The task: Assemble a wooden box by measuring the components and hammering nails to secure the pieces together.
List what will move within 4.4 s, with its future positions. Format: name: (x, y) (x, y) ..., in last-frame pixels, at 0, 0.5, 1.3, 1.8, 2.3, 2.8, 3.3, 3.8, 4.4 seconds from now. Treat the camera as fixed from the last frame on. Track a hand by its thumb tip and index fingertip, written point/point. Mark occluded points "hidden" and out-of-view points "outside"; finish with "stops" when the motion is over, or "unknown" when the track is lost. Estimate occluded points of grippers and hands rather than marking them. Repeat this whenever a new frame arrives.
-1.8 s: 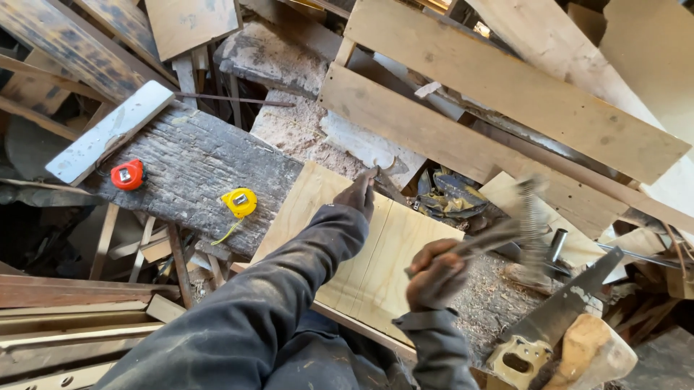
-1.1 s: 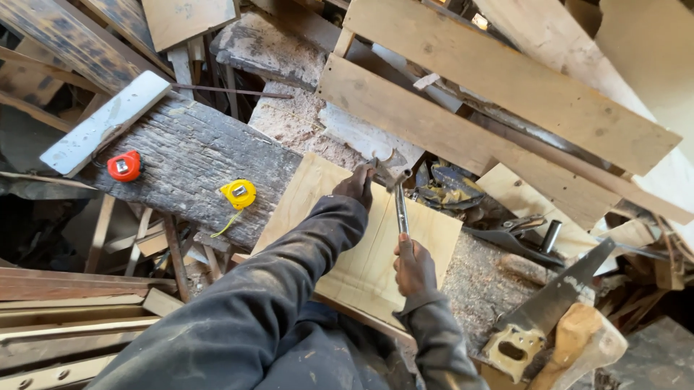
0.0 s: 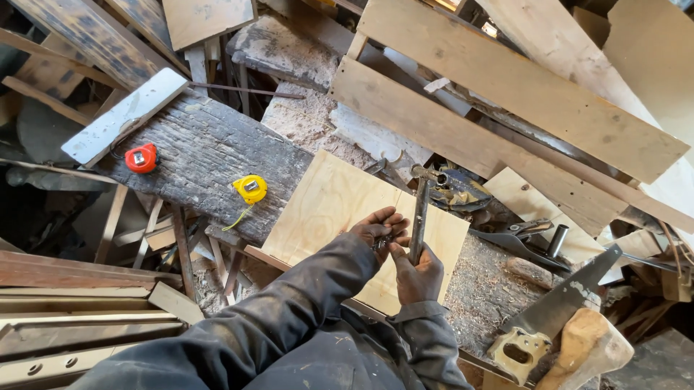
metal hammer with bolt head: (421, 208) (411, 200) (297, 177) (298, 181) (298, 183) (294, 209) (297, 218) (305, 217) (318, 188)
handful of small nails: (382, 239) (362, 249) hidden hidden hidden hidden hidden hidden hidden
left hand: (391, 229)/(394, 211) (379, 227)/(385, 226) (254, 188)/(257, 188) (292, 195)/(293, 194) (293, 201)/(296, 199) (283, 202)/(285, 196) (286, 203)/(289, 199) (275, 219)/(279, 206) (280, 219)/(281, 208)
right hand: (394, 245)/(398, 244) (390, 236)/(386, 237) (281, 216)/(306, 214) (284, 216)/(305, 215) (285, 215)/(305, 216) (296, 242)/(291, 260) (301, 253)/(301, 268) (312, 244)/(314, 269) (325, 222)/(321, 246)

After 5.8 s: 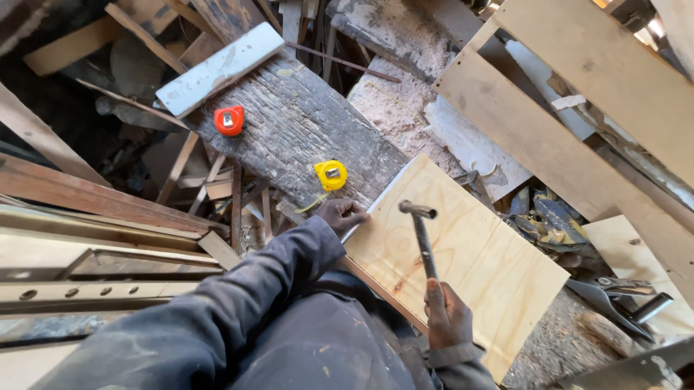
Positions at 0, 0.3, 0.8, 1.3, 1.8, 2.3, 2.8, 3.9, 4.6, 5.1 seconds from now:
metal hammer with bolt head: (423, 243) (459, 244) (508, 260) (579, 291) (562, 291) (560, 301) (535, 279) (499, 256) (475, 239) (428, 200)
handful of small nails: hidden (359, 217) (447, 279) hidden hidden hidden hidden hidden hidden hidden
left hand: (364, 214)/(358, 214) (372, 194)/(377, 190) (462, 273)/(472, 252) (497, 295)/(496, 297) (478, 215)/(484, 201) (449, 176)/(448, 180) (437, 181)/(447, 181) (405, 168)/(406, 168) (399, 173)/(401, 171) (396, 173)/(395, 168)
right hand: (432, 282)/(425, 307) (428, 285)/(432, 296) (459, 289)/(465, 288) (514, 310)/(509, 312) (504, 317)/(500, 320) (503, 326)/(499, 329) (495, 309)/(483, 316) (476, 294)/(464, 307) (456, 275)/(446, 289) (434, 230)/(415, 246)

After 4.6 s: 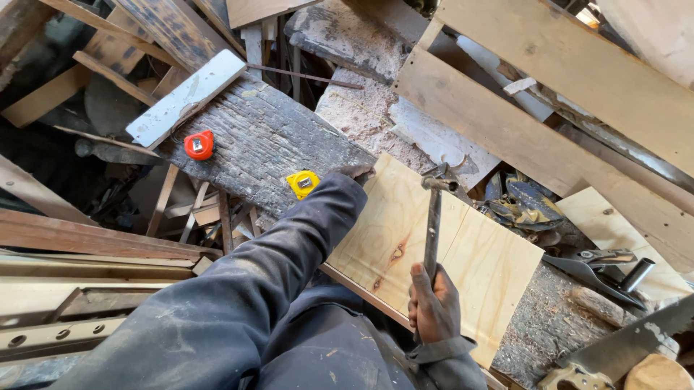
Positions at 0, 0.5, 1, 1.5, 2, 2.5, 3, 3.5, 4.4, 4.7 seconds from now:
metal hammer with bolt head: (433, 224) (386, 192) (447, 173) (509, 233) (475, 244) (433, 222) (442, 243) (533, 273) (512, 282) (499, 282)
left hand: (370, 173)/(372, 171) (374, 175)/(374, 170) (373, 188)/(369, 171) (373, 189)/(373, 179) (372, 190)/(369, 179) (374, 189)/(371, 179) (357, 166)/(362, 168) (457, 270)/(473, 242) (468, 327)/(461, 332) (436, 286)/(439, 284)
right hand: (417, 261)/(413, 277) (394, 221)/(379, 239) (428, 224)/(397, 239) (444, 247)/(415, 240) (426, 243)/(412, 241) (412, 241)/(405, 249) (439, 282)/(433, 306) (483, 312)/(487, 307) (474, 327)/(470, 328) (463, 326)/(459, 325)

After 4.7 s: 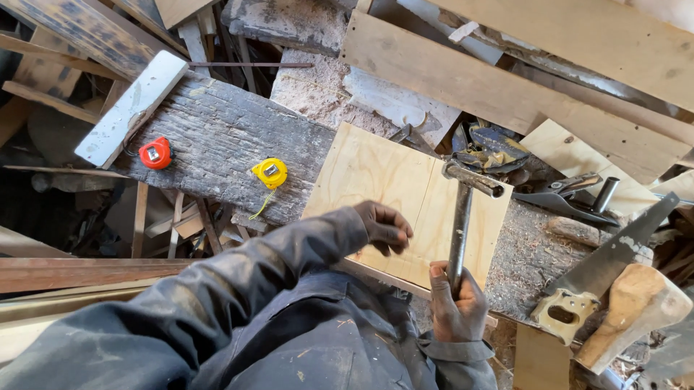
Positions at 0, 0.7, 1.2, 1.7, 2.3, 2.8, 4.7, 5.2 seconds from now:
metal hammer with bolt head: (461, 222) (476, 276) (435, 293) (425, 313) (433, 322) (417, 312) (472, 332) (446, 364)
left hand: (405, 240)/(409, 238) (388, 257)/(390, 267) (387, 265)/(395, 269) (395, 269)/(400, 265) (390, 260)/(398, 268) (386, 262)/(394, 269) (428, 230)/(437, 225) (428, 230)/(435, 226)
right hand: (434, 271)/(431, 272) (455, 322)/(447, 322) (440, 339)/(432, 350) (446, 357)/(431, 375) (442, 364)/(435, 373) (441, 356)/(428, 377) (452, 373)/(447, 389) outside

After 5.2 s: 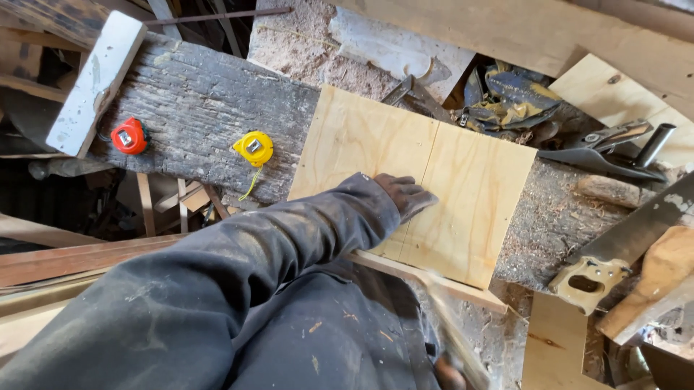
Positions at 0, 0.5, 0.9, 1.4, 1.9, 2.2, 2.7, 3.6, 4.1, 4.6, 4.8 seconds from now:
metal hammer with bolt head: (450, 336) (417, 281) (419, 277) (439, 279) (461, 276) (463, 270) (428, 273) (517, 207) (581, 231) (577, 237) (571, 239)
handful of small nails: hidden hidden hidden hidden hidden hidden hidden (421, 219) (457, 260) hidden hidden
left hand: (424, 205)/(433, 198) (424, 205)/(433, 197) (427, 204)/(431, 199) (427, 182)/(428, 180) (412, 150)/(413, 156) (413, 150)/(413, 155) (416, 152)/(414, 155) (415, 170)/(469, 181) (446, 247)/(522, 225) (485, 266)/(503, 252) (484, 272)/(499, 257)
right hand: (454, 367)/(452, 371) (432, 328)/(428, 348) (439, 326)/(435, 352) (459, 314)/(457, 328) (486, 296)/(480, 292) (492, 296)/(485, 300) (467, 294)/(490, 299) (462, 260)/(475, 258) (486, 274)/(500, 270) (503, 287)/(505, 281) (501, 289)/(500, 283)

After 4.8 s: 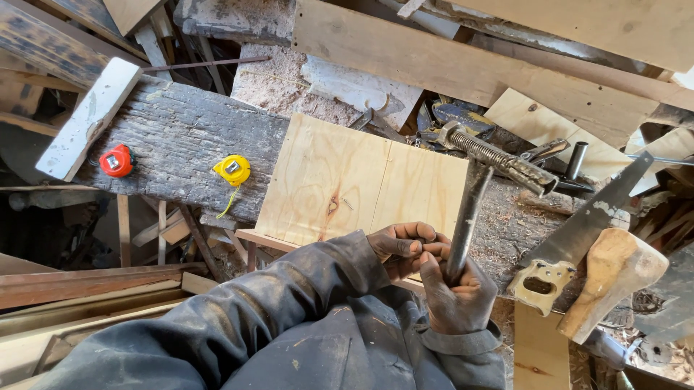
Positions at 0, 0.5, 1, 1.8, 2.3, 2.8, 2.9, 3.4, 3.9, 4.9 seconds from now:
metal hammer with bolt head: (471, 208) (452, 208) (456, 209) (452, 207) (457, 210) (479, 211) (476, 211) (449, 208) (463, 210) (490, 218)
left hand: (419, 249)/(430, 237) (415, 263)/(428, 258) (413, 258)/(441, 247) (416, 262)/(440, 248) (417, 264)/(441, 254) (408, 260)/(441, 250) (409, 260)/(440, 249) (416, 260)/(441, 248) (400, 202)/(441, 227) (425, 267)/(428, 257)
right hand: (425, 253)/(425, 250) (419, 264)/(420, 270) (419, 262)/(421, 259) (424, 264)/(425, 270) (426, 266)/(426, 271) (439, 263)/(439, 271) (434, 264)/(435, 266) (424, 265)/(426, 270) (429, 254)/(436, 257) (436, 244)/(439, 255)

